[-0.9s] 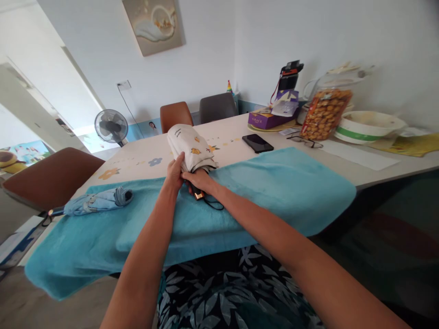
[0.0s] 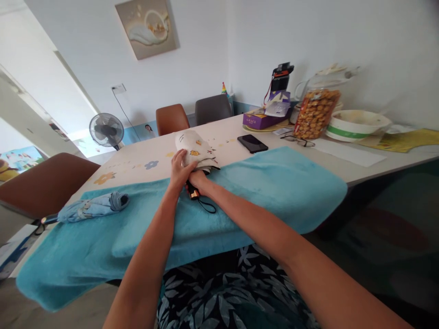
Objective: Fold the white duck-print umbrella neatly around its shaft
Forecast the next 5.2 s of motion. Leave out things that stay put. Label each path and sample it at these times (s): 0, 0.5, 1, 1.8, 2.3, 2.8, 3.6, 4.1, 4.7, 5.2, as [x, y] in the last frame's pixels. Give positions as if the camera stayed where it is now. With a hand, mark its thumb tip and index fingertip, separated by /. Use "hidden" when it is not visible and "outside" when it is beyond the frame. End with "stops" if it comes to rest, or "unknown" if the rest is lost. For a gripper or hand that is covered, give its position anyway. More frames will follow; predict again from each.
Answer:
white duck-print umbrella: [195, 155] [193, 154] [184, 158] [188, 154] [193, 152] [177, 163] [172, 163] [193, 155] [196, 156] [193, 160]
left hand: [195, 163]/[188, 151] [179, 160]/[179, 153] [154, 161]/[151, 161] [156, 167]/[154, 167] [181, 155]/[181, 149] unknown

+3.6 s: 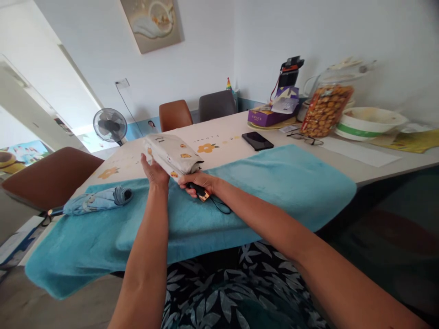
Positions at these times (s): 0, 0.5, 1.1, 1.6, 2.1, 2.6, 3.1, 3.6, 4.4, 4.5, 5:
white duck-print umbrella: [176, 159] [196, 152] [200, 152] [197, 156] [186, 154] [195, 152] [196, 149] [200, 146] stops
left hand: [144, 151]/[156, 146] [186, 150]/[192, 153] [198, 157]/[191, 146] [178, 154]/[178, 150] [164, 158]/[164, 156] [162, 164]/[160, 162] [162, 162]/[161, 160] [168, 152]/[166, 150] [193, 158]/[195, 158] [194, 157]/[195, 157] [189, 158]/[191, 160]
right hand: [176, 181]/[182, 182] [182, 170]/[185, 177] [184, 169]/[185, 170] [183, 172]/[186, 173] [180, 165]/[188, 171] [189, 164]/[192, 168] [191, 161]/[194, 164] [196, 152]/[197, 157] [197, 145]/[195, 159] stops

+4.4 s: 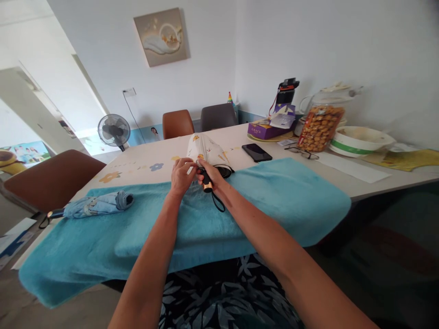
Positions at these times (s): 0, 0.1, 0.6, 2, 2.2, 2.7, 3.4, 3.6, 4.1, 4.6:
left hand: [195, 166]/[197, 166] [196, 166]/[197, 165] [191, 166]/[193, 168] [186, 169]/[187, 167] [184, 178]/[186, 173] [184, 179]/[182, 172] [187, 176]/[187, 178] [187, 181]/[188, 177] [185, 177]/[187, 179] [181, 166]/[181, 165]
right hand: [200, 154]/[197, 167] [200, 154]/[197, 166] [197, 155]/[197, 168] [195, 163]/[197, 166] [196, 164]/[199, 166] [196, 163]/[200, 166] [196, 165]/[200, 167] [196, 167]/[199, 168] [200, 170]/[202, 170] [202, 165]/[206, 164]

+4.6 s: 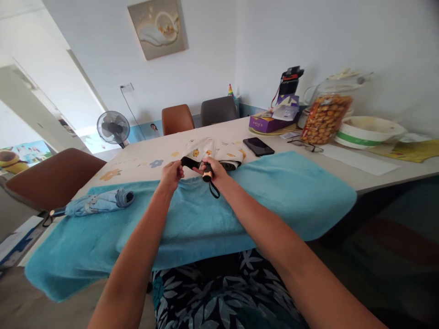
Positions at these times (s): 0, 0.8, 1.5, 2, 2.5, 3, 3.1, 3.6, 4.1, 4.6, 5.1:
white duck-print umbrella: [207, 155] [201, 156] [201, 155] [200, 156] [197, 155] [197, 154] [196, 156] [199, 157] [202, 153] [204, 150] [200, 150]
left hand: [181, 162]/[181, 161] [177, 159]/[171, 158] unknown
right hand: [202, 160]/[206, 160] [197, 162]/[200, 162] [195, 158]/[197, 162] [196, 158]/[195, 163] [196, 152]/[190, 166] [196, 156]/[193, 170] [196, 155]/[192, 168] [200, 155]/[194, 166] [195, 157]/[197, 162] [197, 158]/[201, 164] [187, 162]/[192, 173]

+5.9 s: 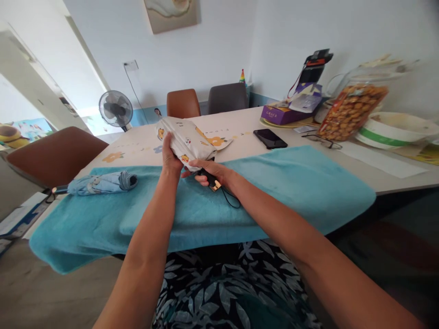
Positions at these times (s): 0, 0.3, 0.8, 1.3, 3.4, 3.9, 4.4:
white duck-print umbrella: [189, 147] [180, 152] [207, 141] [205, 143] [206, 138] [209, 141] [193, 140]
left hand: [168, 131]/[182, 129] [148, 138]/[162, 130] [197, 138]/[203, 144] [196, 138]/[199, 142] [163, 152]/[164, 148] [201, 142]/[201, 140] [189, 137]/[193, 136]
right hand: [187, 163]/[188, 168] [187, 172]/[188, 174] [194, 161]/[196, 166] [191, 161]/[194, 165] [201, 155]/[204, 158] [193, 157]/[199, 161] [188, 167]/[192, 171]

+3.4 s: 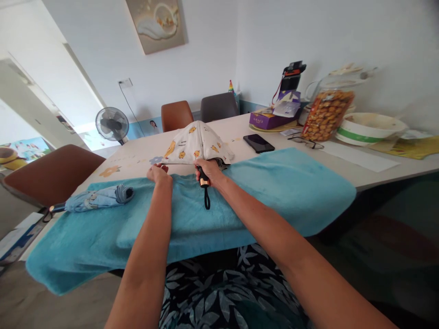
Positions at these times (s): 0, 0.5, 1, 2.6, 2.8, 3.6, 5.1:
white duck-print umbrella: [197, 148] [200, 151] [184, 151] [205, 151] [205, 152] [192, 154] [187, 156]
left hand: [157, 163]/[158, 159] [192, 152]/[192, 150] [180, 148]/[185, 147] [205, 150]/[209, 147] [189, 145]/[192, 140] [164, 160]/[160, 154] [179, 151]/[180, 148]
right hand: [193, 164]/[196, 167] [186, 167]/[191, 170] [181, 177]/[185, 180] unknown

